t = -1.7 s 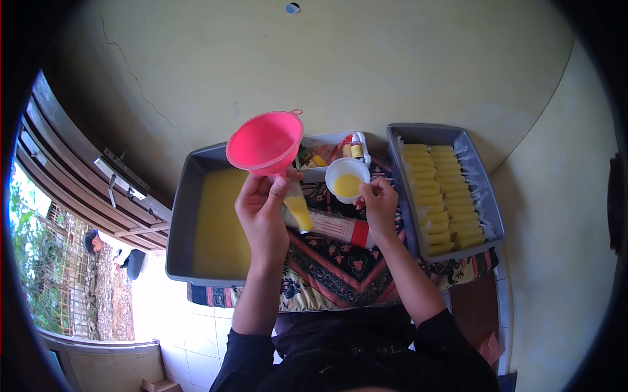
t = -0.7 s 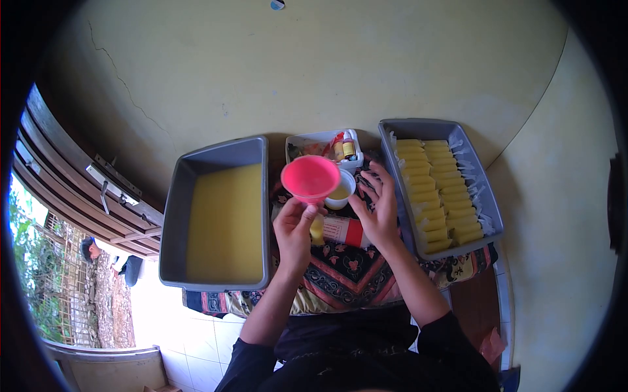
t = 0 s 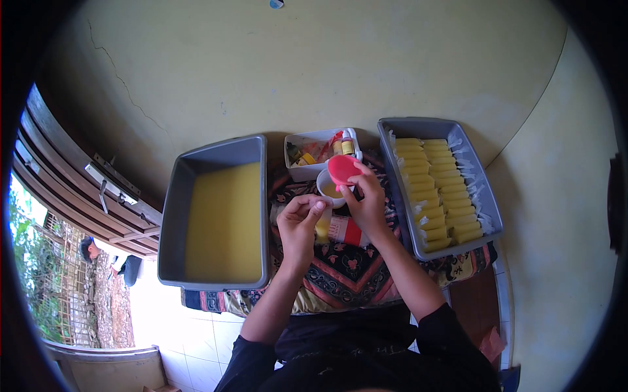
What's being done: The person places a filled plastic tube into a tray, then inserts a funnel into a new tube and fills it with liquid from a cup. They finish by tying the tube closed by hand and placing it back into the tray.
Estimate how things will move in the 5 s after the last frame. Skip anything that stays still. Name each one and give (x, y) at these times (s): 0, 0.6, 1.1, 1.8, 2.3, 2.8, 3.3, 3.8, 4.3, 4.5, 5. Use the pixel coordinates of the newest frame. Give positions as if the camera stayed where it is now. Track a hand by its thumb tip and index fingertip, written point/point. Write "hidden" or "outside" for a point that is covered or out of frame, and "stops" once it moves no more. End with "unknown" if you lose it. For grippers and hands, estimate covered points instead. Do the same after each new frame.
pink plastic funnel: (344, 171) (335, 182) stops
clear plastic tube of yellow liquid: (323, 221) (328, 219) (349, 210) (354, 225) (356, 226) (349, 223) (355, 207) (369, 222) (368, 224) (367, 220) (351, 217)
left hand: (321, 200)/(322, 195) (326, 198)/(325, 186) (337, 200)/(343, 192) (346, 211)/(353, 214) (346, 212)/(353, 214) (347, 202)/(351, 197) (323, 184)/(335, 181) (360, 213)/(387, 204) (367, 213)/(382, 221) (370, 202)/(370, 222) (356, 190)/(356, 211)
right hand: (343, 185)/(351, 178) (333, 204)/(335, 191) (348, 182)/(349, 180) (350, 187)/(353, 190) (349, 187)/(353, 190) (350, 192)/(353, 191) (364, 173)/(365, 171) (377, 177)/(376, 185) (377, 169)/(379, 178) (382, 159)/(383, 168) (384, 186)/(369, 165)

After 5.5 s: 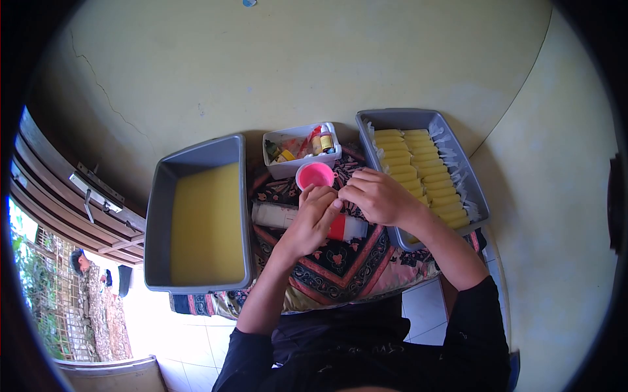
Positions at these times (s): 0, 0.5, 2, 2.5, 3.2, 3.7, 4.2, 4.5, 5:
clear plastic tube of yellow liquid: (332, 210) (332, 222) (334, 233) (332, 230) (337, 221) stops
left hand: (339, 200)/(338, 202) (338, 203)/(341, 217) (340, 220)/(342, 230) (342, 222)/(342, 228) (344, 214)/(342, 205) (346, 219)/(345, 215) stops
right hand: (350, 199)/(350, 194) (346, 211)/(351, 206) (348, 209)/(357, 217) (356, 200)/(364, 215) (347, 189)/(343, 197) (349, 204)/(356, 205) (346, 208)/(353, 209) (344, 206)/(346, 210) (349, 221)/(353, 219)

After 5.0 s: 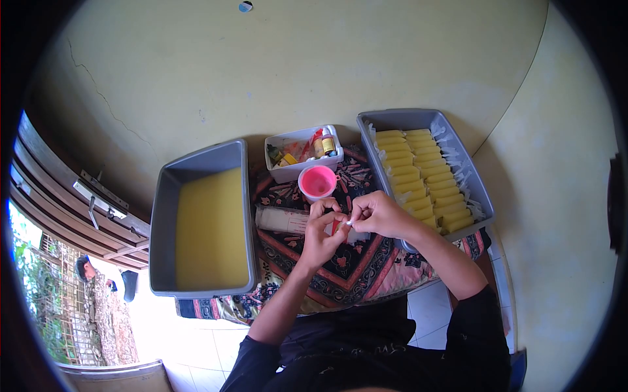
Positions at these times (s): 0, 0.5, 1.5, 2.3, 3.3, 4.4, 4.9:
clear plastic tube of yellow liquid: (342, 228) (344, 236) (346, 227) (346, 231) (351, 239) (354, 249) (349, 243)
right hand: (352, 224)/(356, 222) (351, 217)/(360, 214) (357, 216)/(355, 207) (352, 222)/(347, 216) (365, 216)/(364, 224) (363, 216)/(367, 224) (358, 221)/(360, 226)

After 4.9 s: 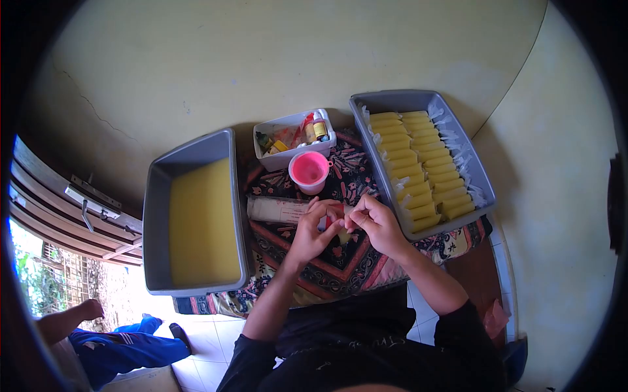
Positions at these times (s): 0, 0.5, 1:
left hand: (342, 221)/(335, 218) (348, 225)/(348, 218) (346, 227)/(347, 220)

